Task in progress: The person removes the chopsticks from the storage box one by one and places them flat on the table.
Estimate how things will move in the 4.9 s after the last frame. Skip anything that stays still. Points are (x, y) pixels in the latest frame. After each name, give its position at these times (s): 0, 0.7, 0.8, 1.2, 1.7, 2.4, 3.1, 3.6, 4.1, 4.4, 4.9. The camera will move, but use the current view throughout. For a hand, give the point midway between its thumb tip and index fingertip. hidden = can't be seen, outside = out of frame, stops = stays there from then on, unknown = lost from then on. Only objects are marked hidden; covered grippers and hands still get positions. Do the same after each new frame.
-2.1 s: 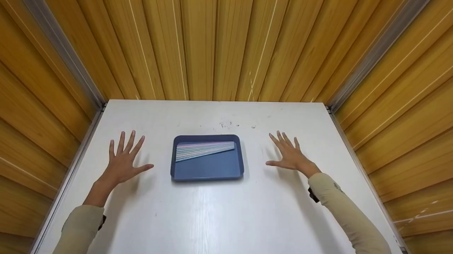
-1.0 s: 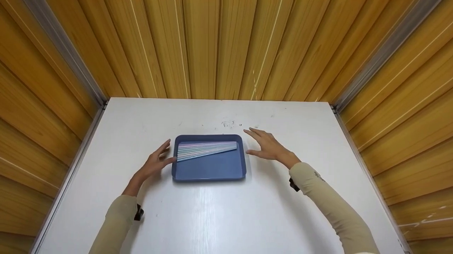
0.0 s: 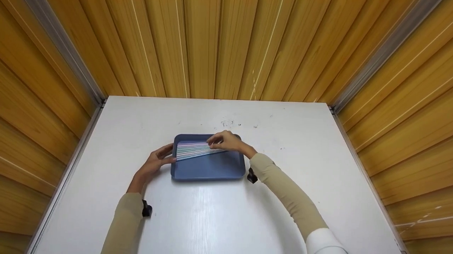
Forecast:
light blue chopstick: (206, 154) (205, 153) (205, 153) (205, 154) (206, 155) (206, 154) (207, 152) (210, 146) (217, 139) (220, 140) (234, 139)
right hand: (212, 148) (203, 156) (203, 157) (203, 158) (201, 161) (201, 159) (203, 155) (207, 143) (214, 132) (220, 129) (235, 128)

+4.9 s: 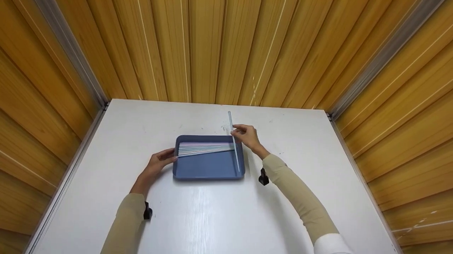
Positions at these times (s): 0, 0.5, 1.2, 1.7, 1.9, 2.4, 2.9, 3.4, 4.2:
light blue chopstick: (234, 142) (250, 144) (251, 157) (249, 157) (249, 157) (251, 153) stops
right hand: (236, 132) (252, 135) (254, 148) (253, 149) (254, 149) (248, 135) (215, 137) (203, 146) (201, 156)

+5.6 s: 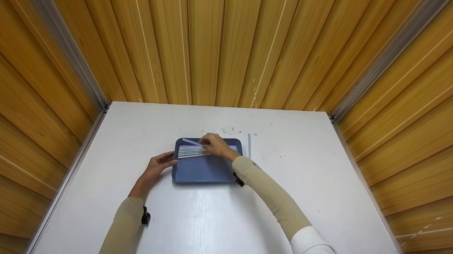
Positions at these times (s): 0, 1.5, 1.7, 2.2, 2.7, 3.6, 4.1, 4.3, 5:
light blue chopstick: (210, 148) (241, 139) (246, 140) (261, 146) (262, 157) (259, 161) stops
right hand: (205, 147) (241, 128) (247, 128) (262, 134) (263, 147) (261, 150) (262, 145) (253, 137) (216, 144)

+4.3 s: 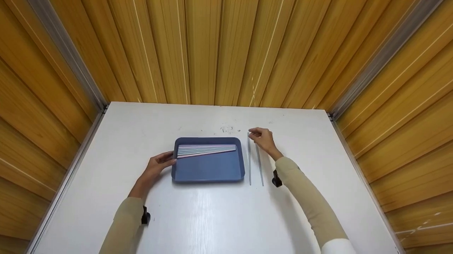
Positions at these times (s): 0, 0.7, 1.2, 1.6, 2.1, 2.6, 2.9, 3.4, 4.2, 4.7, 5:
pink chopstick: (207, 153) (207, 153) (206, 154) (206, 153) (207, 155) (208, 155) (209, 151) (218, 138) (248, 128) (257, 144) (263, 153)
right hand: (253, 136) (215, 143) (207, 158) (205, 159) (204, 159) (204, 159) (206, 155) (214, 138) (251, 121) (261, 136) (265, 145)

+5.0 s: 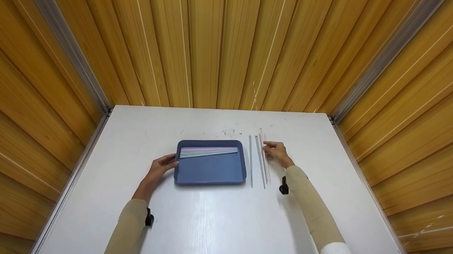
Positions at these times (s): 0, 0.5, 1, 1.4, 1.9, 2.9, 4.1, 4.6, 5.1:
right hand: (267, 148) (271, 153) (271, 155) (272, 157) (264, 145) (209, 156) (205, 159) (206, 159) (208, 151)

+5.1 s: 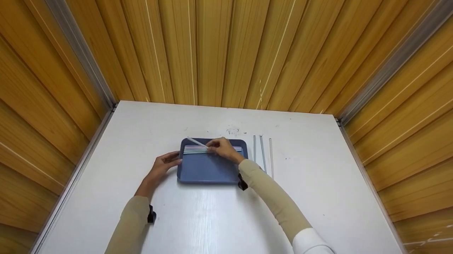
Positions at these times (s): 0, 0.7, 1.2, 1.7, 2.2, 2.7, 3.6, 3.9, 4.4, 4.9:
pale green chopstick: (213, 150) (223, 143) (251, 141) (274, 150) (284, 162) (281, 166) stops
right hand: (211, 150) (224, 137) (252, 133) (275, 143) (285, 154) (283, 158) (274, 150) (260, 145) (229, 150) (215, 156)

